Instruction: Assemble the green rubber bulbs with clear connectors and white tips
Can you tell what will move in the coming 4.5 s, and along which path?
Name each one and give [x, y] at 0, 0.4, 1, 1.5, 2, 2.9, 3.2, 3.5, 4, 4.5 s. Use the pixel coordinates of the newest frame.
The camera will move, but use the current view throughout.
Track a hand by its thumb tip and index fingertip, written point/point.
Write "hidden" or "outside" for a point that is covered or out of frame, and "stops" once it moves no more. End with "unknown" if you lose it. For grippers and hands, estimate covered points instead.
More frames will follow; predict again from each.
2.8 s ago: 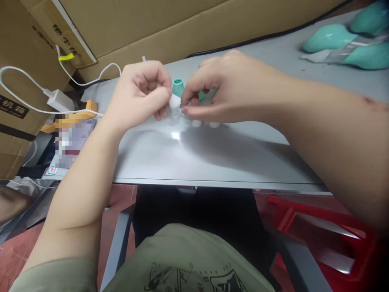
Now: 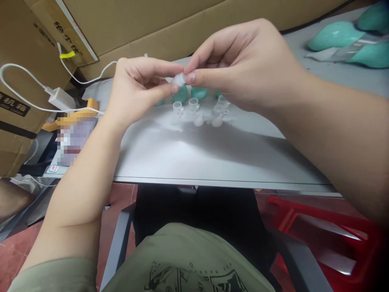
white nozzle tip: [179, 79] [180, 80] [181, 84] [183, 86] [185, 87] [179, 125] [180, 126] [180, 127] [181, 128] [178, 126]
left hand: [186, 91]/[183, 72] [179, 85]/[183, 72] [183, 90]/[191, 76] [184, 93]/[186, 82] [194, 87]/[187, 94] [175, 128]/[177, 130] [178, 128]/[174, 131] [174, 126]/[172, 129] [180, 129]/[179, 126] [175, 110]/[184, 105]
right hand: [181, 84]/[186, 75] [182, 81]/[186, 76] [182, 82]/[191, 76] [183, 84]/[193, 76] [185, 84]/[199, 75] [191, 103]/[192, 106] [191, 110]/[195, 113] [179, 115]/[190, 113] [185, 112]/[190, 115] [185, 105]/[189, 113]

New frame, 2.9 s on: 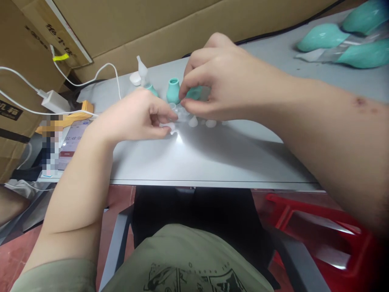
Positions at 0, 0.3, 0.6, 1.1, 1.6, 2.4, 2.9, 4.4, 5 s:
clear plastic connector: [173, 109] [173, 109] [173, 109] [172, 109] [172, 110] [168, 87] [158, 68] [167, 83] [168, 81]
left hand: [168, 129]/[170, 132] [171, 130]/[168, 133] [168, 128]/[166, 131] [174, 131]/[173, 127] [168, 112]/[178, 106] [177, 91]/[165, 87] [168, 62]/[162, 50] [185, 85]/[181, 72] [173, 83]/[177, 68]
right hand: [184, 105]/[185, 108] [184, 111]/[188, 114] [173, 116]/[183, 115] [179, 113]/[184, 116] [179, 106]/[183, 115] [177, 91]/[183, 85] [176, 73]/[175, 77] [164, 87]/[174, 81] [162, 85]/[176, 80]

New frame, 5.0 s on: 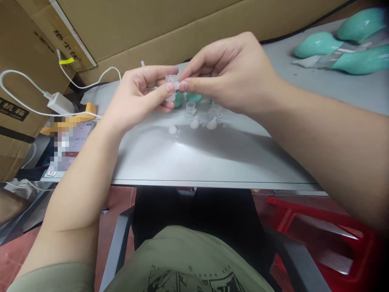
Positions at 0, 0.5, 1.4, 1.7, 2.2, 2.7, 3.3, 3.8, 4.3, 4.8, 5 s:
clear plastic connector: [171, 86] [171, 86] [172, 88] [172, 86] [172, 89] [172, 90] [173, 92] [173, 94] [174, 95] [177, 89] [178, 87]
small translucent valve cap: [177, 85] [177, 85] [178, 87] [178, 86] [178, 88] [178, 90] [178, 94] [178, 96] [176, 94] hidden hidden
left hand: [176, 87]/[180, 73] [180, 84]/[183, 78] [178, 86]/[180, 86] [180, 88]/[177, 90] [180, 87]/[174, 92] [175, 89]/[178, 86] [179, 92]/[176, 93] [179, 93]/[175, 95] [174, 88]/[182, 89] [180, 86]/[185, 81] [187, 83]/[186, 79]
right hand: [166, 89]/[179, 85] [167, 91]/[177, 83] [172, 91]/[181, 83] [171, 92]/[180, 83] [172, 96]/[180, 83] [170, 100]/[181, 86] [169, 101]/[178, 90] [170, 103]/[183, 88] unknown

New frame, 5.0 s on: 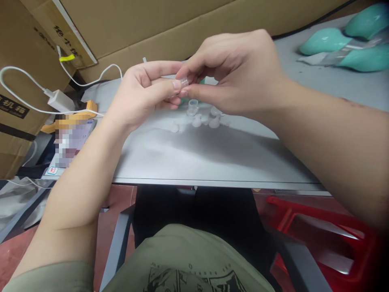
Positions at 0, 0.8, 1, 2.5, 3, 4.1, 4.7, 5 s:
clear plastic connector: [182, 84] [182, 83] [182, 84] [195, 65] [194, 63] [185, 81] stops
green rubber bulb: [183, 101] [183, 101] [183, 101] [159, 85] [164, 76] [166, 93] stops
left hand: [191, 79]/[191, 75] [186, 84]/[191, 75] [191, 83]/[189, 74] [157, 78]/[150, 81] [191, 57]/[155, 71] [181, 96]/[176, 93] [174, 94]/[180, 93] [175, 96]/[181, 91]
right hand: [175, 92]/[173, 85] [175, 89]/[172, 84] [176, 90]/[172, 85] [198, 64]/[200, 57] [201, 60]/[201, 54] [176, 86]/[190, 74] [169, 82]/[195, 73] [168, 84]/[195, 75]

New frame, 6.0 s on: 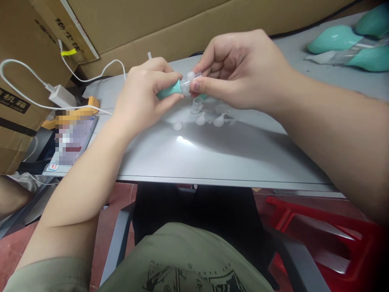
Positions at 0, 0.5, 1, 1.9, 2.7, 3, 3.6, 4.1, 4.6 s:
white nozzle tip: [178, 125] [178, 125] [178, 125] [196, 80] [194, 73] [195, 73] [194, 76] [192, 81] [192, 80]
clear plastic connector: [188, 84] [189, 85] [178, 65] [180, 82] [181, 81] [181, 81] [182, 83] stops
green rubber bulb: [170, 90] [170, 91] [160, 81] [162, 90] [163, 91] [163, 90] [162, 91] [162, 98] [161, 92]
left hand: [180, 98]/[186, 94] [183, 97]/[181, 100] [192, 76]/[172, 82] [183, 82]/[172, 96] [180, 89]/[175, 95] [185, 88]/[176, 95] [194, 82]/[174, 99] [202, 84]/[171, 104] [200, 86]/[173, 101]
right hand: [180, 93]/[197, 81] [176, 96]/[196, 85] [183, 88]/[196, 74] [185, 90]/[198, 74] [186, 79]/[193, 67] [181, 90]/[190, 65] [192, 81]/[189, 71] [191, 80]/[190, 80] [191, 82]/[188, 76]

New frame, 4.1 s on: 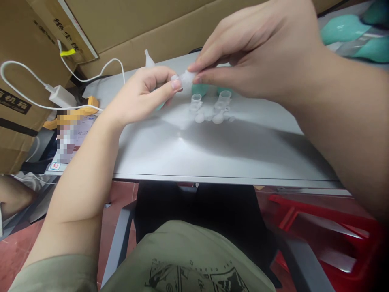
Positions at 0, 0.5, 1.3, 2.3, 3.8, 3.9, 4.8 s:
white nozzle tip: [188, 77] [189, 76] [189, 76] [200, 37] [176, 54] stops
clear plastic connector: [179, 82] [179, 81] [176, 79] [191, 52] [177, 67] stops
green rubber bulb: [159, 96] [158, 90] [161, 88] [177, 78] [180, 80] stops
white nozzle tip: [200, 117] [200, 117] [200, 117] [200, 117] [192, 117] [186, 118] [188, 113]
left hand: [198, 80]/[169, 101] [197, 82]/[170, 98] [175, 86]/[178, 86] [152, 42]/[165, 38] [181, 117]/[183, 121] [181, 121]/[175, 123] [183, 115]/[186, 114]
right hand: [187, 76]/[187, 76] [188, 78]/[185, 73] [186, 80]/[186, 73] [192, 35]/[191, 36] [215, 114]/[216, 110] [217, 116]/[217, 119] [208, 106]/[202, 112]

